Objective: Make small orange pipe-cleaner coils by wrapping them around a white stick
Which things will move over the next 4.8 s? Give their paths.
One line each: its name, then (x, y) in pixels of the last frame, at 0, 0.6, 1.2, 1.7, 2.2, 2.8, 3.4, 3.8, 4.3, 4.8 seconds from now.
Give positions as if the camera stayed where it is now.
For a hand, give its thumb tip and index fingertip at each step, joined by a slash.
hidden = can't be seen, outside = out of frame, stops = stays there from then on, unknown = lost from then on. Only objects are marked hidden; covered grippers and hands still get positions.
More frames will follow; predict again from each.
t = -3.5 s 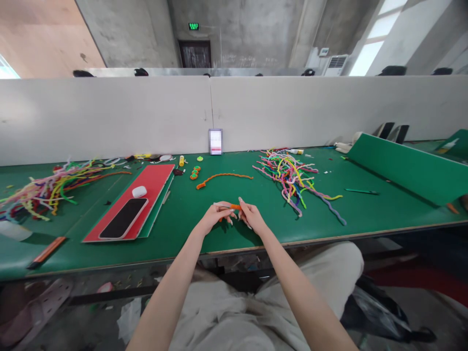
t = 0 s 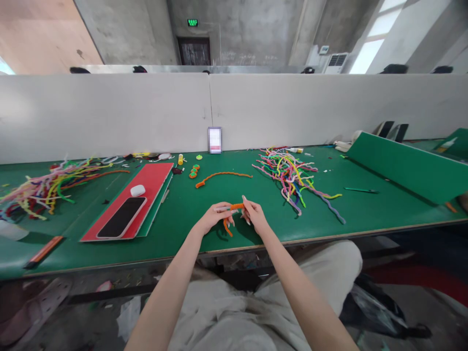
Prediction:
orange pipe cleaner: (235, 207) (236, 208) (233, 206) (235, 206) (236, 206) (234, 202) (221, 183) (226, 184) (227, 185) (228, 187)
white stick: (230, 209) (229, 209) (229, 207) (231, 207) (231, 207) (230, 202) (218, 183) (221, 186) (223, 187) (222, 190)
left hand: (235, 213)/(234, 209) (235, 213)/(230, 215) (234, 210)/(231, 213) (234, 211)/(233, 209) (233, 211)/(230, 206) (233, 205)/(229, 205) (220, 185)/(219, 186) (223, 188)/(225, 190) (225, 188)/(224, 189) (224, 191)/(225, 193)
right hand: (245, 199)/(245, 212) (244, 199)/(244, 212) (241, 202)/(240, 211) (243, 200)/(245, 216) (244, 200)/(246, 217) (242, 198)/(240, 208) (225, 180)/(227, 189) (230, 176)/(231, 189) (230, 176)/(235, 189) (230, 179)/(238, 190)

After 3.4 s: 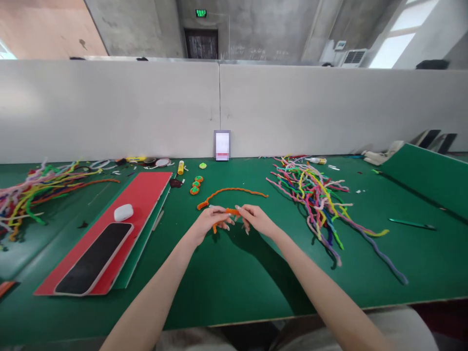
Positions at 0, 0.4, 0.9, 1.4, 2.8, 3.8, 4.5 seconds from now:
orange pipe cleaner: (231, 212) (237, 214) (240, 216) (240, 219) (238, 213) (240, 215) (234, 210)
white stick: (227, 212) (231, 217) (233, 219) (233, 223) (232, 215) (233, 219) (229, 212)
left hand: (230, 216)/(227, 214) (235, 223)/(236, 223) (238, 223)/(235, 221) (235, 225)/(236, 228) (236, 219)/(234, 220) (235, 221)/(233, 226) (233, 215)/(231, 219)
right hand: (237, 209)/(238, 220) (244, 204)/(244, 221) (244, 204)/(250, 223) (243, 207)/(255, 226) (244, 202)/(248, 217) (245, 202)/(248, 219) (242, 206)/(240, 212)

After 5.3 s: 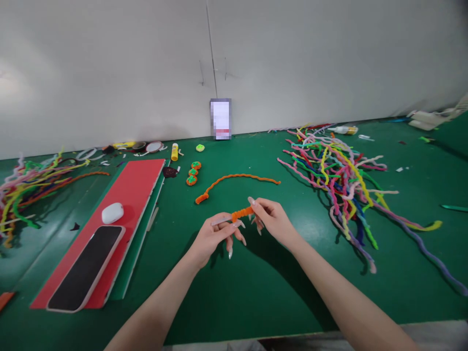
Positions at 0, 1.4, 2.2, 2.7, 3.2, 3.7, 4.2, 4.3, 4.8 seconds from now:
left hand: (239, 224)/(236, 226) (239, 226)/(239, 228) (234, 220)/(233, 226) (235, 218)/(238, 222) (236, 220)/(241, 219) (236, 222)/(241, 224) (233, 218)/(237, 221) (232, 218)/(237, 222) (232, 215)/(235, 216)
right hand: (251, 203)/(255, 217) (253, 201)/(266, 225) (254, 202)/(248, 207) (253, 202)/(256, 214) (257, 198)/(257, 214) (256, 197)/(262, 217) (254, 200)/(255, 215) (252, 202)/(251, 212) (247, 206)/(250, 216)

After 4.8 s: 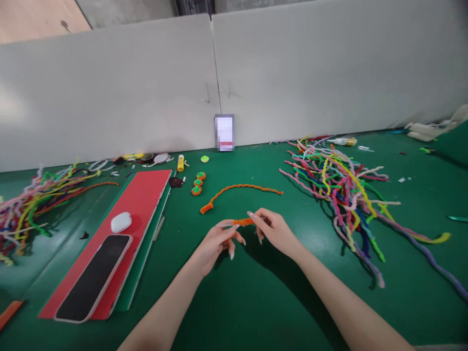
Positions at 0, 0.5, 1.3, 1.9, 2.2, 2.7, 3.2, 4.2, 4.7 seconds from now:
left hand: (237, 225)/(240, 226) (240, 231)/(240, 230) (243, 232)/(244, 234) (236, 224)/(237, 230) (235, 224)/(238, 226) (234, 229)/(236, 225) (239, 232)/(237, 234) (240, 232)/(243, 232) (243, 234)/(244, 235)
right hand: (251, 216)/(255, 226) (253, 214)/(260, 228) (255, 212)/(261, 230) (250, 218)/(249, 220) (251, 218)/(251, 222) (253, 216)/(252, 222) (254, 214)/(257, 227) (256, 211)/(263, 231) (256, 210)/(265, 231)

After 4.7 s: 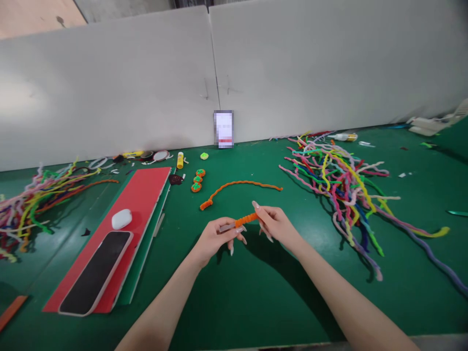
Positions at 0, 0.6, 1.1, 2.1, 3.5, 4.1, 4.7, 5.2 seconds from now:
right hand: (255, 206)/(265, 226) (256, 205)/(264, 226) (255, 208)/(255, 217) (257, 205)/(265, 223) (256, 206)/(261, 221) (257, 205)/(265, 223) (256, 208)/(249, 213) (256, 208)/(256, 218)

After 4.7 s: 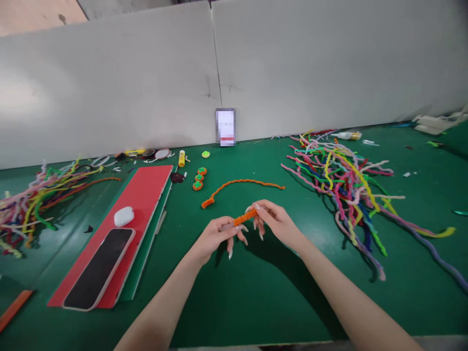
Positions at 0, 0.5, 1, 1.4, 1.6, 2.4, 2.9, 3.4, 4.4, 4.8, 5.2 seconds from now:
orange pipe cleaner: (245, 217) (246, 216) (249, 217) (247, 217) (248, 217) (250, 219) (250, 221) (250, 221) (252, 219) (251, 220) (248, 227)
white stick: (238, 221) (239, 220) (241, 221) (241, 219) (241, 219) (242, 224) (242, 227) (244, 227) (246, 224) (244, 225) (241, 231)
left hand: (240, 226)/(242, 232) (241, 226)/(244, 229) (242, 226)/(246, 229) (241, 223)/(242, 219) (240, 223)/(243, 223) (241, 230)/(240, 225) (241, 233)/(238, 233) (243, 232)/(236, 240) (246, 229)/(246, 232) (248, 230)/(249, 230) (249, 232)/(253, 230)
right hand: (257, 207)/(250, 211) (257, 206)/(257, 216) (257, 203)/(262, 221) (258, 203)/(260, 223) (259, 202)/(263, 223) (260, 201)/(267, 225) (258, 201)/(264, 224) (259, 202)/(264, 224) (260, 202)/(263, 214) (260, 204)/(245, 207) (249, 215)/(240, 225)

